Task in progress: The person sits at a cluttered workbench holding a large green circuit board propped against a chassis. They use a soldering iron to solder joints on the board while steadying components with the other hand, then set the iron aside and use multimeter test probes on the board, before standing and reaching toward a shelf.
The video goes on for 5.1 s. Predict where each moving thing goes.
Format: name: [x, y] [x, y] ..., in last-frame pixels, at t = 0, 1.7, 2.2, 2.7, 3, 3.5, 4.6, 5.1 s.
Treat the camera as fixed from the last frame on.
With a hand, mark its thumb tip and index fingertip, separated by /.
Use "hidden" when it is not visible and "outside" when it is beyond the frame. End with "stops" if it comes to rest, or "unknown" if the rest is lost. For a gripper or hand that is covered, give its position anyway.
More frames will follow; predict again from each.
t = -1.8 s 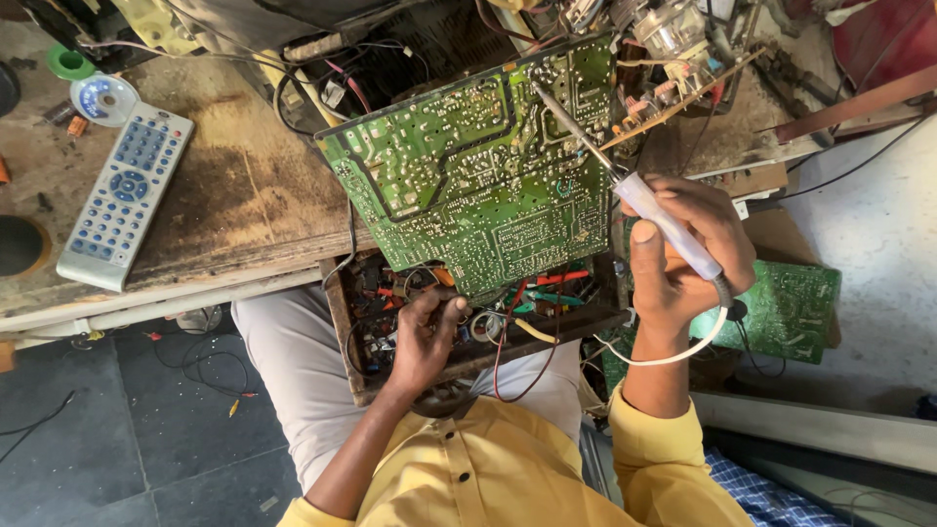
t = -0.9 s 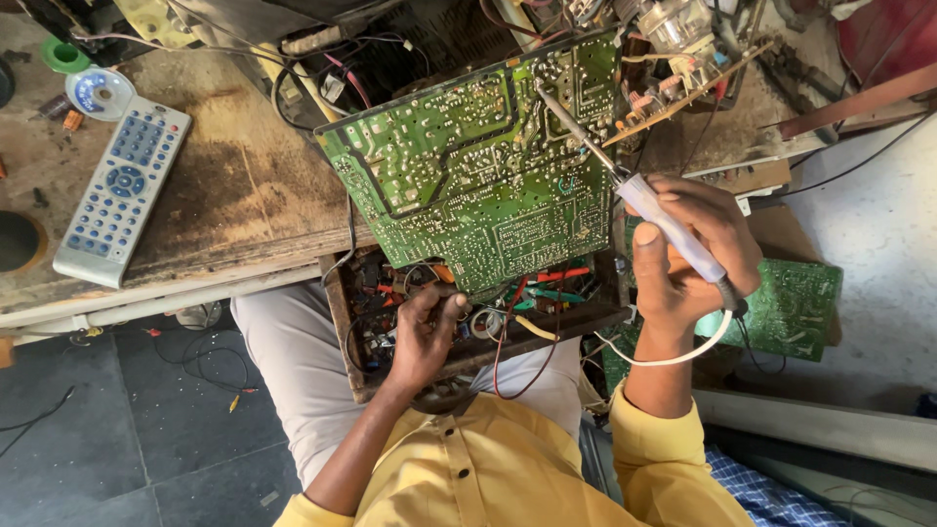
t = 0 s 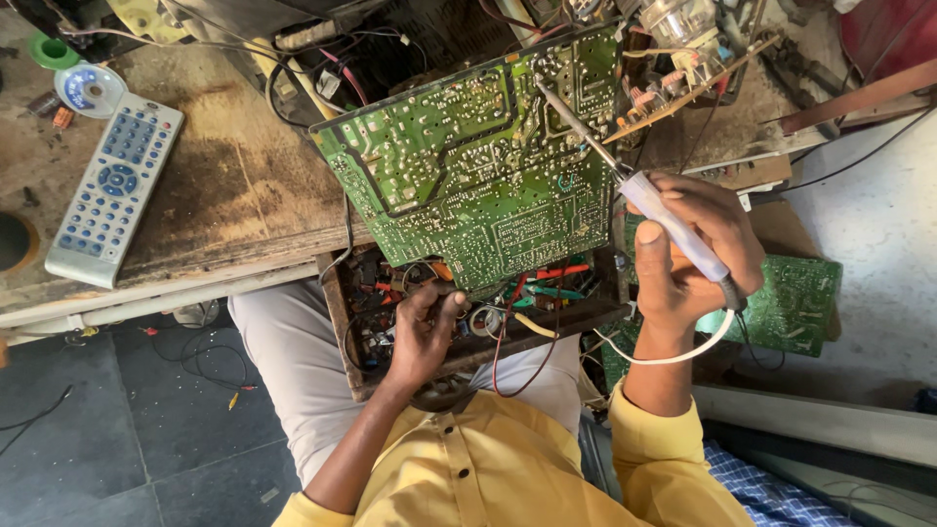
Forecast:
soldering iron with pale handle: [638, 190] [771, 257] hidden hidden hidden hidden hidden hidden
red multimeter probe: hidden [517, 287] [517, 287] [517, 287] [516, 288] [515, 303] [514, 315] [466, 359]
small black plug: hidden [618, 265] [618, 265] [618, 265] [617, 279] [661, 247] hidden hidden
left hand: [459, 297]/[460, 300] [447, 302]/[447, 309] [465, 336]/[462, 327] [472, 340]/[466, 318] [487, 328]/[484, 305] [476, 346]/[478, 330] [483, 369]/[478, 349] [482, 414]/[471, 409]
right hand: [645, 223]/[673, 196] [793, 282]/[820, 262] unknown

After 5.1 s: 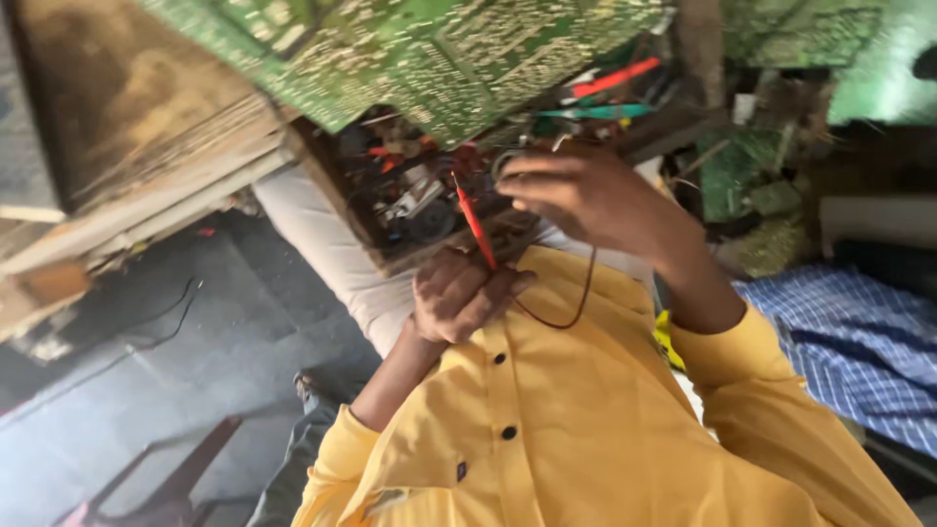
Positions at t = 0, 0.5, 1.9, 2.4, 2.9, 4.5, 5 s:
red multimeter probe: [473, 222] [388, 208] [419, 187] [441, 180] [448, 173] hidden outside
left hand: [525, 271]/[508, 269] [435, 272]/[418, 245] [433, 239]/[425, 236] [451, 228]/[441, 227] [458, 227]/[448, 218] [397, 211]/[379, 213] [331, 189]/[307, 192]
right hand: [526, 206]/[508, 186] [449, 209]/[427, 176] unknown

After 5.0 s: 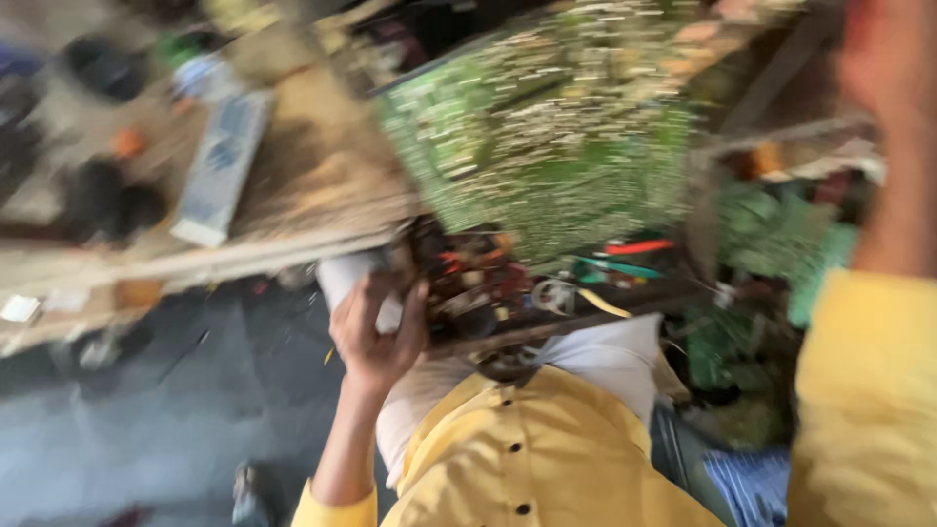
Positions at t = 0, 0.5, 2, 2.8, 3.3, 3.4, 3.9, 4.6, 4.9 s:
red multimeter probe: [858, 29] hidden [609, 219] [611, 214] [629, 184] [628, 179] stops
silver remote control: [221, 165] [229, 138] [165, 76] [156, 71] [152, 66] stops
left hand: [415, 280]/[401, 278] [246, 169]/[194, 131] [170, 103]/[113, 57] [132, 91]/[115, 60] [149, 91]/[112, 60] [150, 91]/[114, 61] stops
right hand: [832, 25]/[831, 24] [841, 292]/[839, 287] [588, 206]/[610, 184] [591, 189]/[609, 170] [608, 163]/[626, 145] [609, 159]/[625, 142] [608, 152]/[627, 129] stops

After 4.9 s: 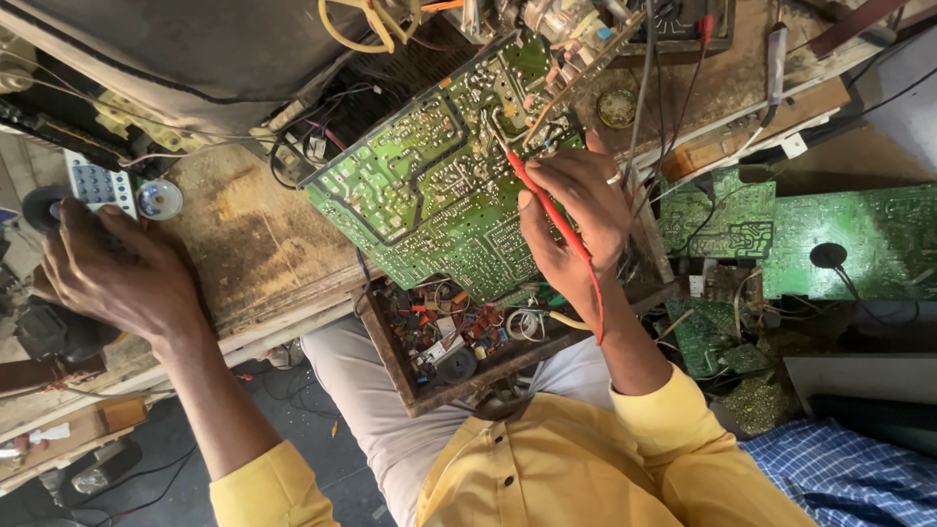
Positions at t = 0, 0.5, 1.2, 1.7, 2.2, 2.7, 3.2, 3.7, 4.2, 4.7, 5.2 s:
red multimeter probe: [548, 205] [546, 202] [550, 211] [610, 286] [575, 257] [581, 252] [577, 250] [579, 250] [580, 240] stops
right hand: [525, 189]/[530, 166] [525, 189]/[531, 164] [528, 198]/[536, 176] [586, 261]/[608, 247] [551, 228]/[557, 218] [554, 222]/[562, 210] [552, 221]/[559, 209] [554, 220]/[561, 209] [554, 214]/[563, 202] stops

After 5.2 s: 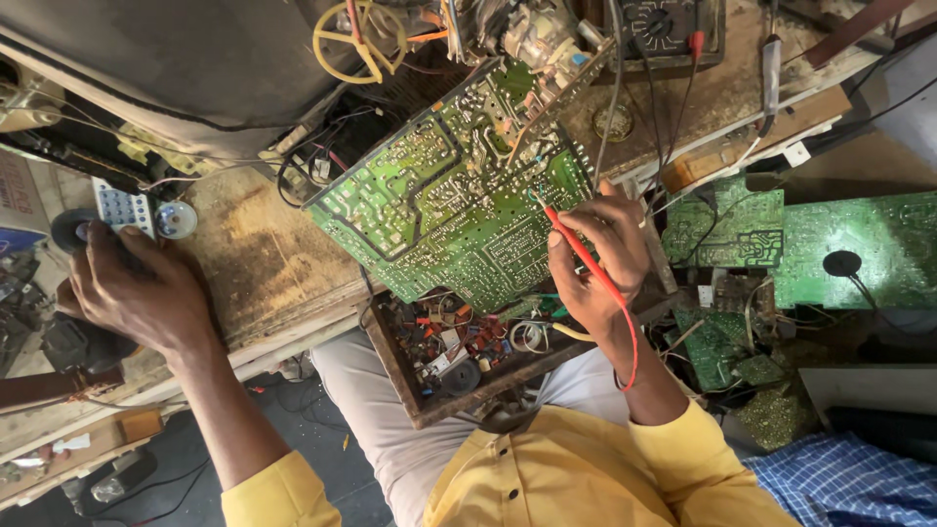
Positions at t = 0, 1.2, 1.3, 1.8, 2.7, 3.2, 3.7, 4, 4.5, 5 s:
red multimeter probe: [580, 252] [577, 246] [577, 247] [577, 245] [577, 232] [580, 241] [578, 255] [581, 284] [515, 390] [475, 351]
silver remote control: [126, 220] [135, 205] [136, 205] [133, 204] [129, 190] [136, 190] [129, 212] [124, 216] [112, 232] [109, 233]
left hand: [124, 243]/[106, 229] [138, 223]/[115, 216] [137, 224]/[115, 218] [135, 222]/[114, 216] [144, 208]/[111, 199] [145, 209]/[112, 200] [126, 231]/[104, 218] [124, 236]/[101, 226] [120, 245]/[90, 239] [119, 245]/[86, 234]
right hand: [554, 230]/[562, 215] [555, 219]/[564, 203] [555, 219]/[563, 203] [554, 218]/[564, 201] [553, 205]/[562, 189] [554, 210]/[560, 193] [553, 226]/[561, 210] [552, 262]/[560, 253] [504, 385]/[485, 364] [715, 217]/[714, 212]

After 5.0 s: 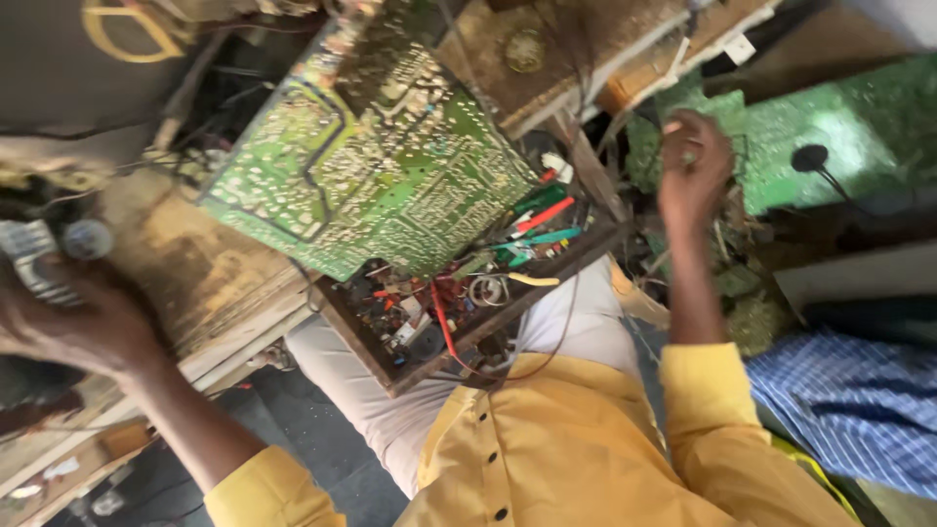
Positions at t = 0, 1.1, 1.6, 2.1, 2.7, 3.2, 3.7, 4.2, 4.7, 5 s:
large green TV circuit board: [369, 164] [369, 164] [369, 164] [369, 164] [369, 164] [396, 168] [366, 194] [366, 274] [393, 291] [400, 275]
silver remote control: [37, 263] [34, 244] [33, 235] [41, 245] [10, 285] stops
left hand: [53, 274]/[16, 269] [59, 257]/[29, 248] [53, 249]/[22, 239] [52, 258]/[14, 243] [207, 190]/[177, 165] [339, 74]/[285, 12] [277, 101]/[258, 103] [209, 269]/[178, 250] [235, 427]/[208, 352] [325, 418]/[275, 368]
right hand: [669, 134]/[667, 129] [646, 153]/[640, 127] unknown

